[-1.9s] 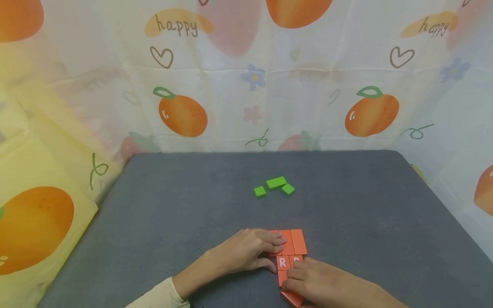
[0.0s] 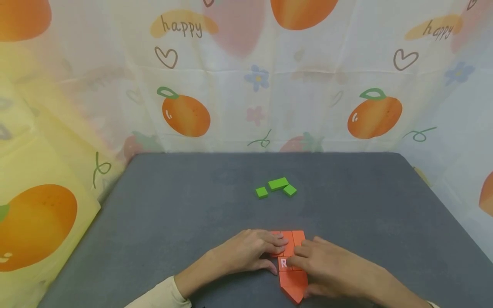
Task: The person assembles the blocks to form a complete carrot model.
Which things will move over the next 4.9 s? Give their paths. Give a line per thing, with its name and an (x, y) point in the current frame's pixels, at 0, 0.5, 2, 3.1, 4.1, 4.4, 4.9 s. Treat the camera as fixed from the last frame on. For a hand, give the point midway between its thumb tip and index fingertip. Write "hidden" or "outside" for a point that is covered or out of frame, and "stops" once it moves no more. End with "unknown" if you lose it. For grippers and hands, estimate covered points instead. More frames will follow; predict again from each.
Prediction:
green rectangular block: (278, 183) (278, 183) (299, 179) (285, 222) stops
right hand: (289, 281) (290, 188) (297, 180) (283, 221) stops

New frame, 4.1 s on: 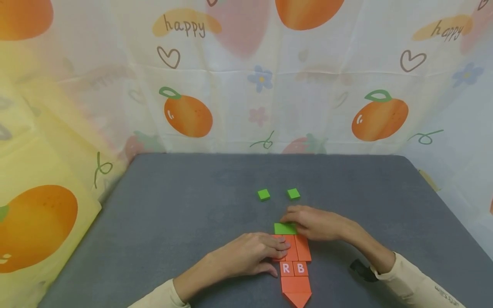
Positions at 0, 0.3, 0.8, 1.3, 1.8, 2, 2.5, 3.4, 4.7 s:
small green square block: (293, 193) (293, 193) (293, 193) (293, 193) (293, 195) (305, 198) (309, 206) (301, 219) (300, 220)
right hand: (282, 225) (282, 225) (283, 226) (284, 216) (290, 194) (299, 197) (304, 206) (295, 221) (302, 252)

